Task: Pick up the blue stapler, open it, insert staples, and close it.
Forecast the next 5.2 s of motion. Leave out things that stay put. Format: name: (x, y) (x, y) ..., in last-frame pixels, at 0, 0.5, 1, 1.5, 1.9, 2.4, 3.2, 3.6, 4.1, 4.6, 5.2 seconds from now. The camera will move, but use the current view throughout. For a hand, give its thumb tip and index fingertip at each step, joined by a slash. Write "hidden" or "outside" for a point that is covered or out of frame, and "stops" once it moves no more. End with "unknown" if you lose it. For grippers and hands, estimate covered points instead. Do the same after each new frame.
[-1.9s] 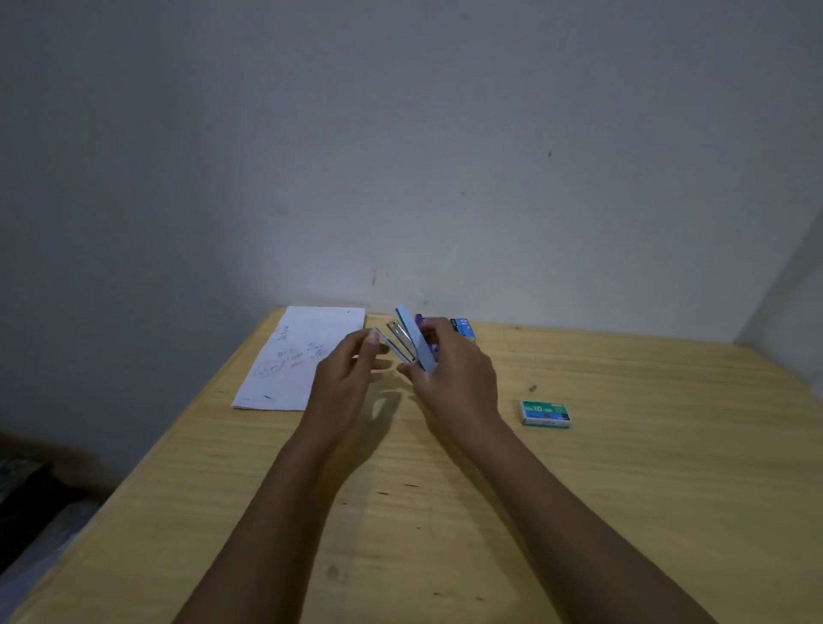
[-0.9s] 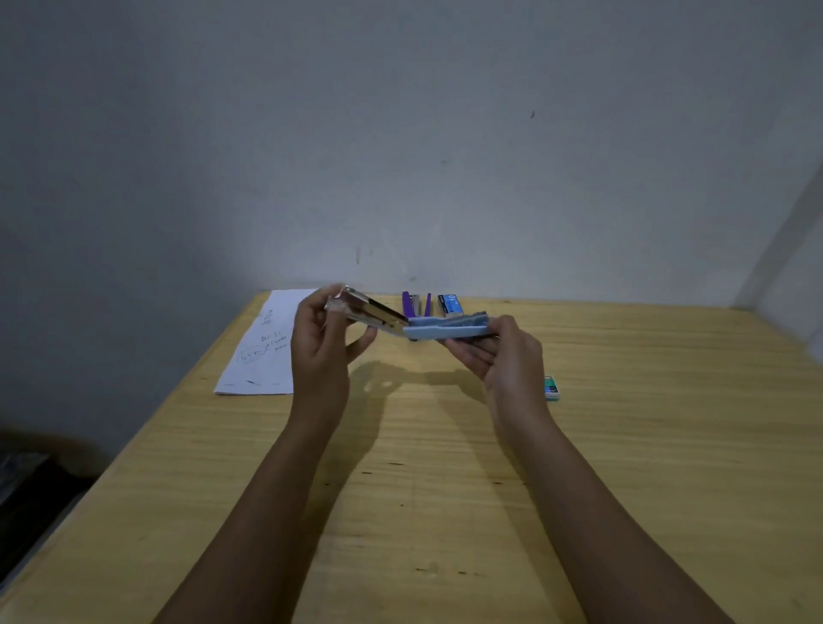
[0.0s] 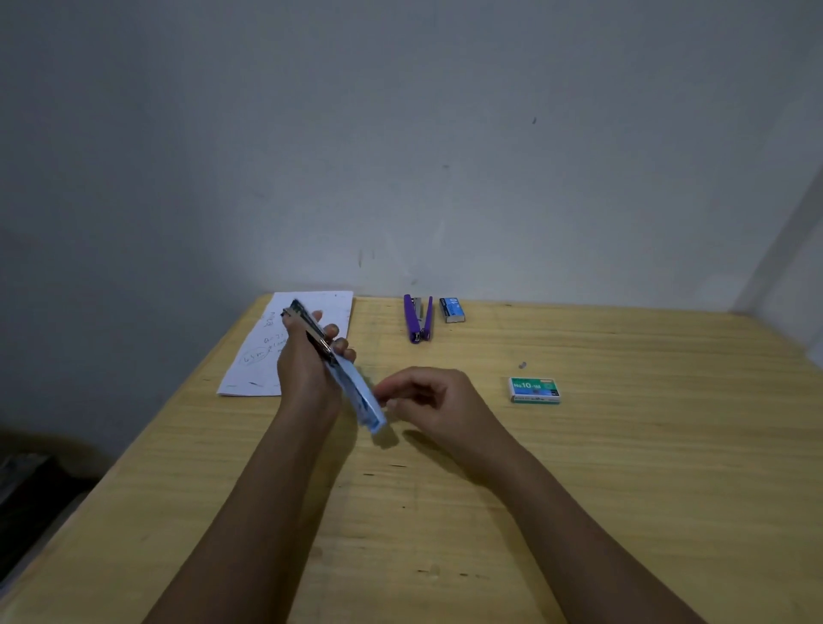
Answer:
light blue stapler: (336, 364) (425, 332) (401, 368) (400, 369) (415, 359) (366, 399) stops
green staple box: (534, 390) (534, 390) (534, 390) (534, 390) (534, 390) (534, 390) (525, 397) (523, 400) (524, 405) stops
left hand: (291, 311)/(325, 310) (432, 330)/(439, 338) (473, 362)/(475, 322) (445, 342)/(446, 299) (420, 354)/(411, 325) (403, 372)/(400, 347) (510, 400)/(506, 365) (500, 402)/(502, 378) (493, 415)/(493, 394) (489, 418)/(486, 395) (491, 414)/(492, 386)
right hand: (388, 400)/(373, 389) (463, 337)/(435, 340) (488, 347)/(462, 346) (521, 337)/(491, 342) (480, 326)/(477, 344) (460, 333)/(461, 339) (531, 402)/(522, 376) (529, 408)/(520, 380) (520, 390)/(514, 387) (514, 385)/(509, 379) (512, 388)/(509, 397)

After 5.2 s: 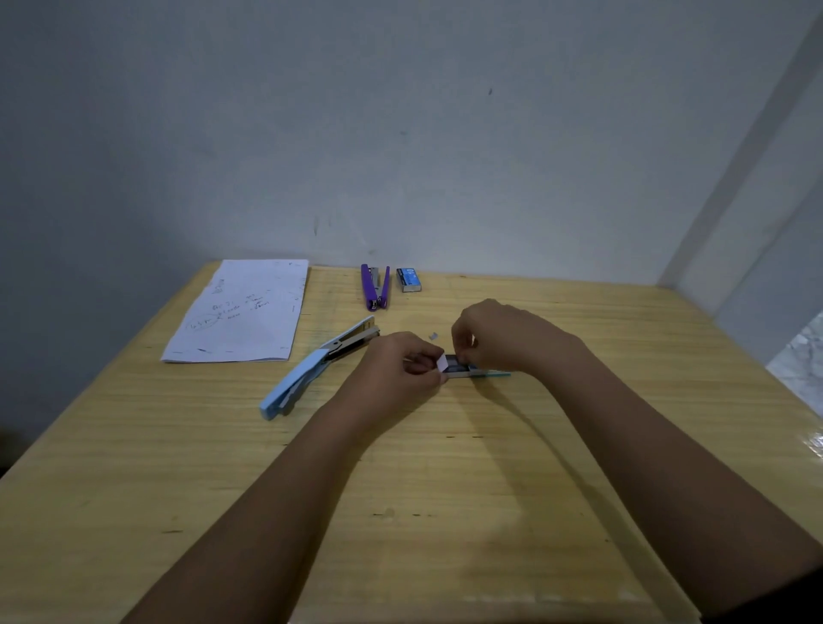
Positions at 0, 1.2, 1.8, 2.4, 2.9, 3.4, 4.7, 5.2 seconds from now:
light blue stapler: (318, 362) (318, 362) (318, 362) (318, 362) (318, 362) (318, 362) (339, 360) (338, 358)
green staple box: (472, 368) (474, 364) (479, 362) (477, 362) (481, 357) (504, 347) stops
silver strip of staples: hidden hidden (482, 342) hidden hidden (500, 330) (420, 317) (411, 319)
left hand: (445, 374)/(446, 349) (453, 369)/(454, 350) (467, 370)/(465, 363) (455, 369)/(459, 356) (463, 366)/(463, 335) (437, 332)/(438, 304) (386, 326)/(372, 352) (390, 324)/(375, 350)
right hand: (464, 350)/(461, 358) (473, 328)/(472, 339) (497, 330)/(483, 336) (482, 338)/(478, 346) (487, 333)/(482, 341) (514, 321)/(505, 323) (422, 313)/(419, 302) (416, 315)/(416, 303)

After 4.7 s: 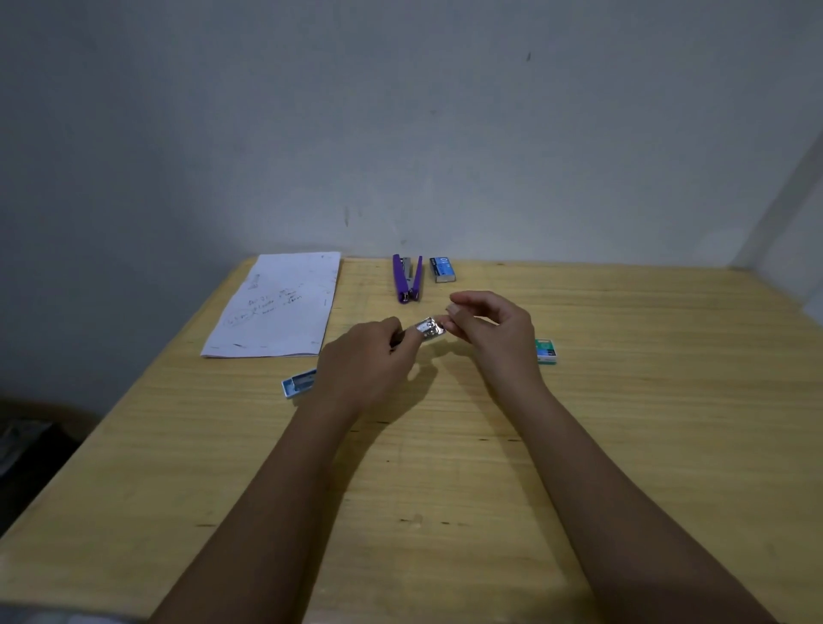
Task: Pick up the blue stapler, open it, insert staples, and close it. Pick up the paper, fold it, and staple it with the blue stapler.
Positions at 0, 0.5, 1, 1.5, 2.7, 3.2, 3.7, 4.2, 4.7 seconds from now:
light blue stapler: (366, 356) (365, 354) (362, 356) (361, 356) (444, 377) (359, 297) (419, 291) (461, 288) (349, 285)
silver strip of staples: (451, 310) (441, 312) (419, 334) (419, 336) hidden hidden hidden hidden hidden
left hand: (414, 320)/(402, 347) (419, 319)/(404, 344) (408, 321)/(405, 345) (410, 324)/(406, 345) (454, 344)/(465, 355) (342, 281)/(353, 291) (395, 290)/(408, 292) (412, 315)/(427, 320) (280, 312)/(234, 293)
right hand: (453, 306)/(450, 294) (446, 309)/(446, 296) (418, 330)/(410, 324) (419, 333)/(411, 322) (468, 291)/(466, 292) (427, 333)/(407, 300) (434, 293)/(442, 280) (463, 269)/(457, 266) (335, 292)/(344, 294)

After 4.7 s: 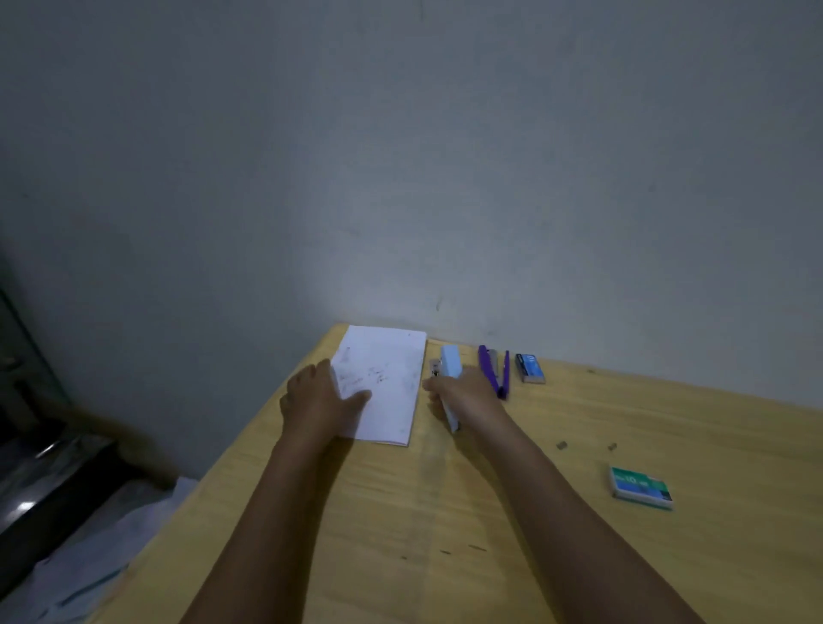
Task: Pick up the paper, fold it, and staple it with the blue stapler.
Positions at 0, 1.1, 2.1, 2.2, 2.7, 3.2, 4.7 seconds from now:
light blue stapler: (449, 381) (491, 349) (514, 347) (520, 343) (492, 348) (430, 379) (429, 385)
white paper with handwriting: (375, 382) (414, 386) (417, 338) (421, 330) (385, 313) (373, 307) (377, 312)
left hand: (367, 389)/(325, 362) (388, 337)/(382, 321) (385, 334)/(382, 336) (393, 335)/(388, 328) (387, 338)/(376, 320) (379, 331)/(366, 316) (380, 335)/(365, 320)
right hand: (429, 382)/(439, 386) (446, 355)/(456, 336) (462, 352)/(480, 342) (467, 343)/(490, 331) (462, 321)/(467, 348) (425, 344)/(405, 365) (422, 351)/(401, 355)

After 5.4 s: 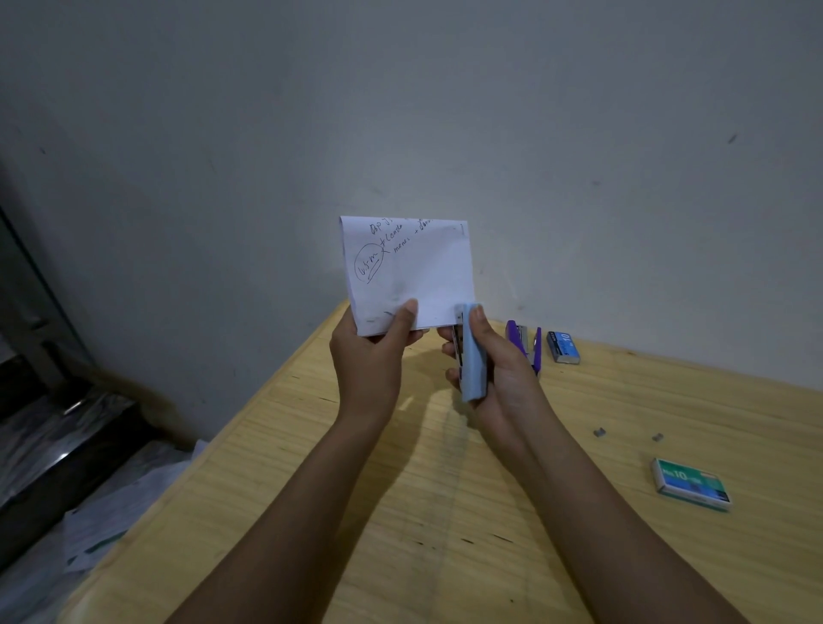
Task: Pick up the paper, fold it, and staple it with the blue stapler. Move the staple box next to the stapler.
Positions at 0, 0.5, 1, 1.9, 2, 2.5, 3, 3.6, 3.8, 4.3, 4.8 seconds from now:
light blue stapler: (471, 351) (483, 366) (481, 367) (459, 316) (459, 318) (458, 333) (470, 339) stops
green staple box: (692, 484) (692, 484) (692, 484) (692, 484) (692, 484) (692, 484) (692, 484) (682, 415) (638, 376) (595, 352) (582, 346)
white paper with handwriting: (408, 274) (415, 298) (397, 318) (397, 342) stops
left hand: (409, 303)/(392, 285) (412, 313)/(400, 296) (362, 320)/(349, 309) (394, 354)/(384, 336) (402, 356)/(384, 326) (399, 355)/(383, 327) (450, 381)/(436, 386) (558, 416)/(546, 380) stops
right hand: (468, 310)/(450, 317) (471, 317)/(459, 332) (468, 320)/(455, 344) (451, 332)/(473, 316) (450, 332)/(472, 317) (467, 330)/(473, 318) (681, 455)/(641, 412) (662, 415)/(663, 396) (617, 367)/(627, 368) (585, 359)/(589, 341) (564, 352)/(576, 338)

